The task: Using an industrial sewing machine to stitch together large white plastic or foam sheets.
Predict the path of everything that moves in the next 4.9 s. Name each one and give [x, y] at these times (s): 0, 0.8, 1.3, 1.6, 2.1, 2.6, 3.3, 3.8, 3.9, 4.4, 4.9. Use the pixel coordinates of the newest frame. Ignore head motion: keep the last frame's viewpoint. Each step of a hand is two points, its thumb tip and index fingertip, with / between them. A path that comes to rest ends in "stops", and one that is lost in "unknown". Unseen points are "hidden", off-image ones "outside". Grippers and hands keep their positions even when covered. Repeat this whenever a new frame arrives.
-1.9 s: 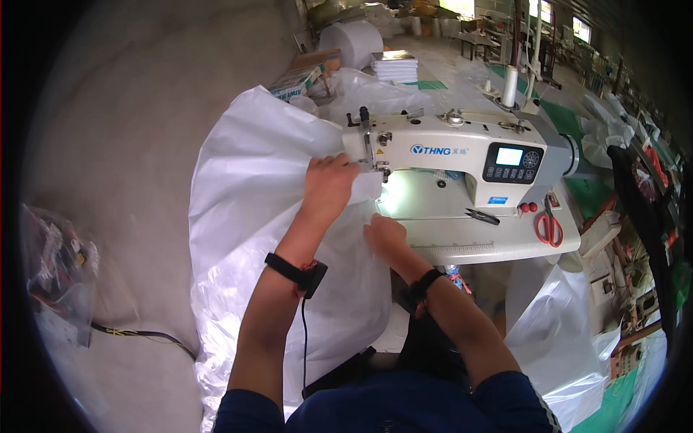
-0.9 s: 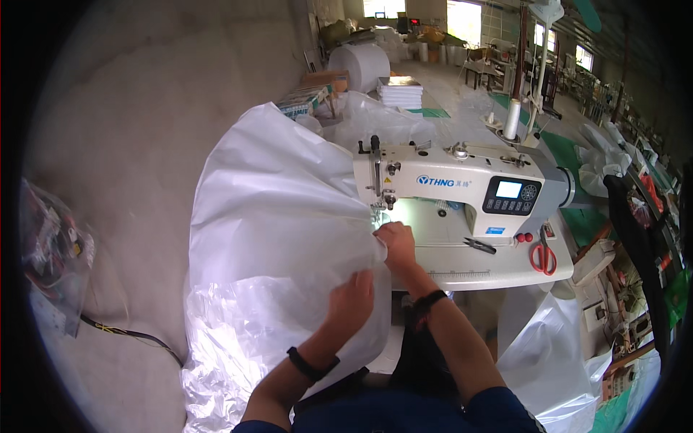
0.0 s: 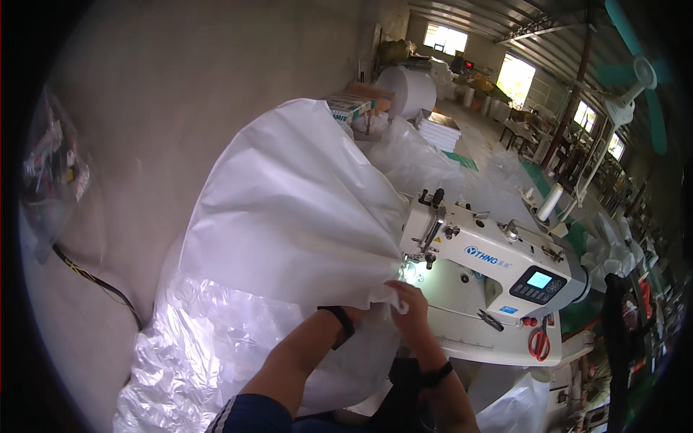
large white sheet with clear plastic liner: [276, 254] [287, 239] [292, 236] [293, 238] [300, 257] [298, 274] [303, 280] [306, 284] [309, 282] [301, 277] [297, 281]
left hand: [378, 301]/[379, 294] [360, 221]/[362, 214] [401, 218]/[405, 212] [397, 220]/[402, 209] [353, 263]/[346, 249] [333, 294]/[336, 274] [352, 303]/[348, 298] [375, 359]/[369, 357] [379, 363]/[372, 359] [378, 324]/[369, 322] [384, 337]/[381, 344]
right hand: [399, 301]/[393, 288] [388, 333]/[379, 312] [394, 327]/[396, 304] [390, 327]/[391, 315] [387, 325]/[391, 317] [355, 363]/[363, 354] [379, 353]/[368, 349] [378, 350]/[371, 349] [378, 348]/[371, 346] [378, 353]/[387, 337] [391, 332]/[396, 330]

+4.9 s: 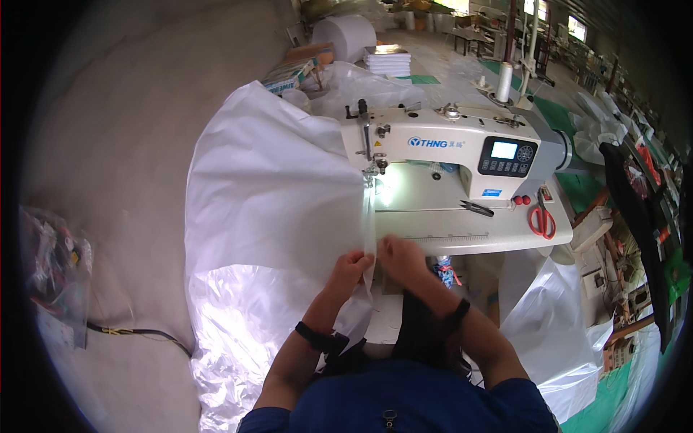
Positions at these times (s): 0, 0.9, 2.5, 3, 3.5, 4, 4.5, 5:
large white sheet with clear plastic liner: [276, 233] [272, 227] [271, 207] [281, 214] [271, 241] [271, 243] [272, 242] [278, 231]
left hand: [373, 256]/[374, 263] [292, 243]/[282, 228] [267, 212]/[257, 207] [264, 196]/[257, 196] [294, 236]/[284, 221] [301, 244]/[295, 249] [281, 200]/[279, 212] [268, 248]/[261, 233]
right hand: [376, 249]/[384, 246] [372, 247]/[378, 224] [330, 272]/[316, 269] [366, 306]/[361, 298] [358, 357]/[355, 356] [356, 279]/[369, 258] [346, 206]/[345, 207] [374, 343]/[379, 345]

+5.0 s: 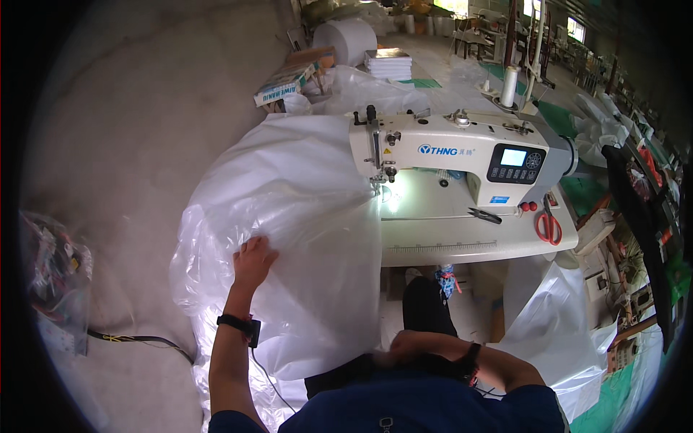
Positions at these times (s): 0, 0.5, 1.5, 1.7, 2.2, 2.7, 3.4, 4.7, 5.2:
large white sheet with clear plastic liner: [284, 240] [286, 243] [280, 241] [280, 241] [281, 234] [282, 236] [259, 292] [297, 260] [297, 256]
left hand: [273, 257]/[265, 242] [332, 250]/[322, 228] [362, 217]/[374, 206] [361, 228]/[377, 221] [275, 238]/[265, 223] [279, 211]/[273, 199] [326, 372]/[325, 368] [309, 317]/[311, 321] [272, 257]/[264, 249]
right hand: [382, 352]/[387, 353] [373, 279]/[373, 282] [383, 244]/[393, 229] [386, 250]/[387, 231] [376, 233]/[381, 217] [378, 273]/[386, 267] [355, 330]/[364, 316] [425, 304]/[436, 285] [424, 312]/[431, 296]

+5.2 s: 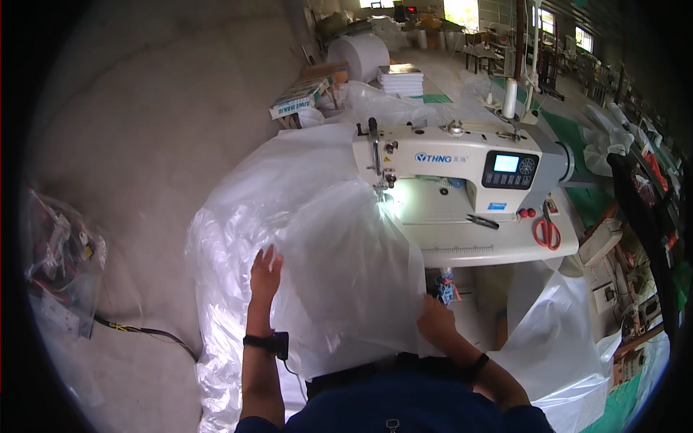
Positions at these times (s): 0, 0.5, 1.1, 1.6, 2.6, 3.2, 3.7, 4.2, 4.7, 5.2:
large white sheet with clear plastic liner: [303, 254] [303, 234] [296, 240] [292, 260] [325, 281] [313, 265] [310, 267] [301, 248] [285, 233] [292, 222]
left hand: [280, 254]/[273, 247] [287, 222]/[284, 214] [339, 274]/[342, 264] [351, 309]/[340, 298] [415, 353]/[406, 343] [411, 362]/[412, 357] [383, 376]/[389, 370] [167, 312]/[177, 292] [174, 233]/[178, 228] [200, 235]/[204, 245]
right hand: [423, 315]/[430, 299] [383, 322]/[376, 324] [386, 305]/[409, 274] [418, 345]/[410, 343] [427, 374]/[415, 347] [412, 317]/[400, 315] [430, 311]/[424, 296] [393, 326]/[386, 308] [384, 287]/[384, 266] [385, 251]/[386, 240]

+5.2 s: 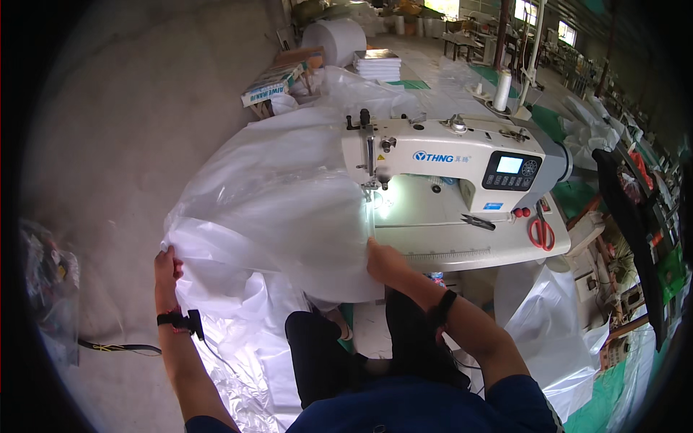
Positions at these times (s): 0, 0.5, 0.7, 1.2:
left hand: [172, 245]/[176, 256] [184, 237]/[192, 236] [179, 247]/[172, 241] [356, 267]/[355, 260]
right hand: [376, 256]/[375, 243] [371, 239]/[377, 220] [372, 259]/[378, 251] [374, 261]/[374, 257]

